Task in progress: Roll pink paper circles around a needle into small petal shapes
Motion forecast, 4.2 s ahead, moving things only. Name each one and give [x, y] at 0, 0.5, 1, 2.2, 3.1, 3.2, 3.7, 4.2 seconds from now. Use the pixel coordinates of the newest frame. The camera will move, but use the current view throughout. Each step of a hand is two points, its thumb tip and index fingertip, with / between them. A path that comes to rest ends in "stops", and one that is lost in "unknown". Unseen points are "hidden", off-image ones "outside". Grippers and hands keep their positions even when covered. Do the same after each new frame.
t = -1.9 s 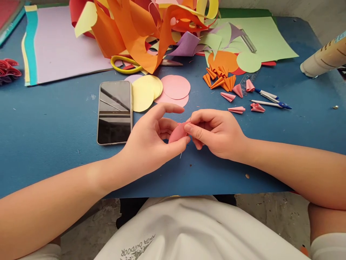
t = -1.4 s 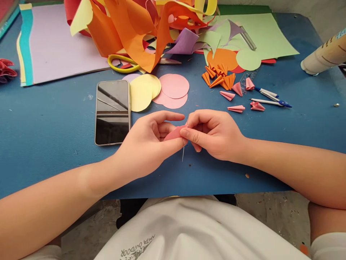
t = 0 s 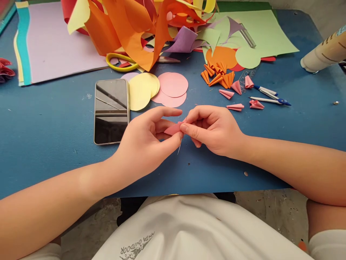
pink paper circle rolled into a petal: [174, 129] [176, 128] [173, 130] [174, 128] [181, 121] [183, 118] [188, 134] [187, 134]
long thin metal needle: [182, 133] [186, 133] [183, 130] [206, 109] [190, 139] [194, 139] [204, 142] [200, 143]
left hand: [187, 134]/[183, 117] [193, 137]/[185, 114] [189, 133]/[187, 113] [189, 137]/[177, 125] [190, 121]/[179, 112] [192, 123]/[181, 116] [197, 136]/[188, 132] [193, 138]/[186, 126]
right hand: [177, 134]/[185, 131] [179, 127]/[193, 130] [177, 126]/[190, 129] [202, 89]/[205, 100] [176, 132]/[185, 134] [180, 125]/[187, 130] [185, 126]/[196, 138] [182, 130]/[190, 139]

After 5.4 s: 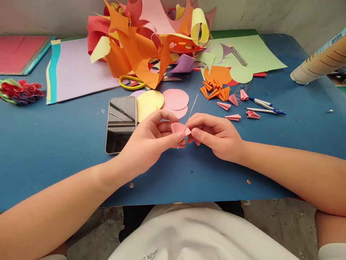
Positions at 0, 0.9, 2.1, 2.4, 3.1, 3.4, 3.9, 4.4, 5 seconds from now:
pink paper circle rolled into a petal: [181, 129] [180, 136] [181, 136] [181, 134] [183, 137] [184, 135] [183, 138] [183, 135] [183, 134]
long thin metal needle: [188, 121] [201, 123] [199, 122] [198, 118] [200, 121] [200, 120] [202, 124] stops
left hand: [190, 134]/[176, 124] [193, 143]/[180, 128] [196, 150]/[190, 150] [198, 149]/[188, 150] [198, 150]/[189, 150] [197, 149]/[188, 151] [196, 153]/[189, 150] [192, 145]/[186, 144] [191, 142]/[185, 145]
right hand: [190, 133]/[186, 134] [188, 143]/[184, 143] [187, 143]/[192, 143] [188, 135]/[193, 143] [188, 145]/[193, 142] [190, 131]/[195, 143] [188, 146]/[193, 144] [190, 135]/[198, 142] [190, 131]/[190, 138]

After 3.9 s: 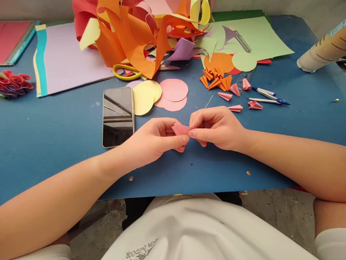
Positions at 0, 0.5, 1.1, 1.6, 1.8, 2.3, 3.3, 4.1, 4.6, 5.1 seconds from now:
long thin metal needle: [201, 114] [203, 113] [201, 114] [204, 116] [205, 117] [200, 108] [197, 106] [200, 110] stops
left hand: [194, 145]/[188, 142] [191, 136]/[185, 136] [189, 134]/[183, 137] [190, 137]/[185, 139] [189, 140]/[186, 140] [193, 135]/[187, 133] [191, 132]/[184, 139] [190, 133]/[180, 140] [190, 134]/[181, 139] [190, 134]/[183, 140]
right hand: [187, 137]/[192, 135] [188, 126]/[197, 133] [189, 122]/[189, 130] [186, 139]/[191, 132] [185, 143]/[192, 135] [185, 132]/[188, 129] [185, 132]/[191, 129] [187, 136]/[193, 130] stops

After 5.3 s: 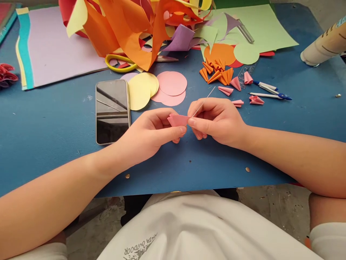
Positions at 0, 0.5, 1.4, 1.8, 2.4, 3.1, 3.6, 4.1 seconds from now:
pink paper circle rolled into a petal: [178, 120] [181, 122] [182, 122] [178, 119] [179, 121] [177, 123] [177, 132] [176, 126]
long thin metal needle: [202, 104] [206, 111] [207, 108] [201, 104] [202, 102] [196, 105] [197, 114] [196, 105]
left hand: [190, 130]/[184, 134] [192, 133]/[181, 138] [192, 130]/[183, 136] [194, 127]/[184, 131] [188, 126]/[184, 126] [186, 129]/[181, 134] [185, 136]/[177, 145] [188, 138]/[178, 134]
right hand: [187, 132]/[193, 126] [188, 138]/[197, 130] [187, 130]/[198, 129] [184, 130]/[189, 123] [184, 130]/[193, 126] [183, 132]/[192, 129] [185, 144]/[192, 137] [184, 134]/[189, 131]

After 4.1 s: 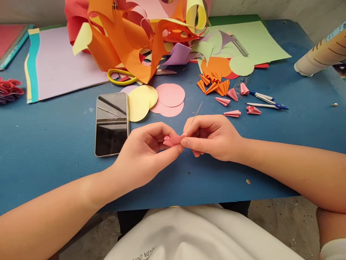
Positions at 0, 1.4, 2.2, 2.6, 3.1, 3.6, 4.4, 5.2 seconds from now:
pink paper circle rolled into a petal: [174, 140] [175, 136] [176, 133] [175, 135] [174, 136] [174, 136] [175, 141] [175, 137]
long thin metal needle: [193, 120] [194, 116] [189, 122] [186, 122] [189, 118] [188, 118] [193, 121] [200, 121]
left hand: [187, 151]/[176, 148] [188, 145]/[185, 148] [186, 138]/[181, 144] [187, 138]/[180, 144] [184, 140]/[176, 141] [186, 142]/[180, 145] [186, 145]/[178, 154] [184, 140]/[180, 149]
right hand: [181, 148]/[187, 145] [183, 140]/[186, 139] [180, 143]/[189, 137] [180, 135]/[182, 136] [181, 135]/[183, 139] [181, 139]/[183, 139] [184, 157]/[191, 144] [182, 147]/[192, 140]

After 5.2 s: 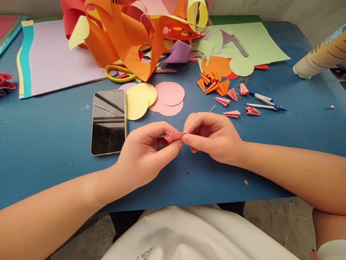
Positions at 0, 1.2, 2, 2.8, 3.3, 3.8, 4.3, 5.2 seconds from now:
long thin metal needle: [201, 120] [195, 122] [191, 124] [191, 124] [191, 124] [189, 130] [189, 127] [190, 124]
left hand: [183, 140]/[179, 148] [185, 144]/[179, 151] [180, 143]/[177, 149] [181, 145]/[177, 150] [178, 144]/[172, 151] [177, 151]/[174, 155] [181, 146]/[171, 154] [179, 152]/[176, 155]
right hand: [181, 147]/[191, 140] [182, 155]/[193, 145] [178, 145]/[182, 144] [178, 150]/[189, 146] [181, 145]/[176, 139] [177, 151]/[183, 149] [180, 148]/[174, 138] [177, 153]/[185, 148]

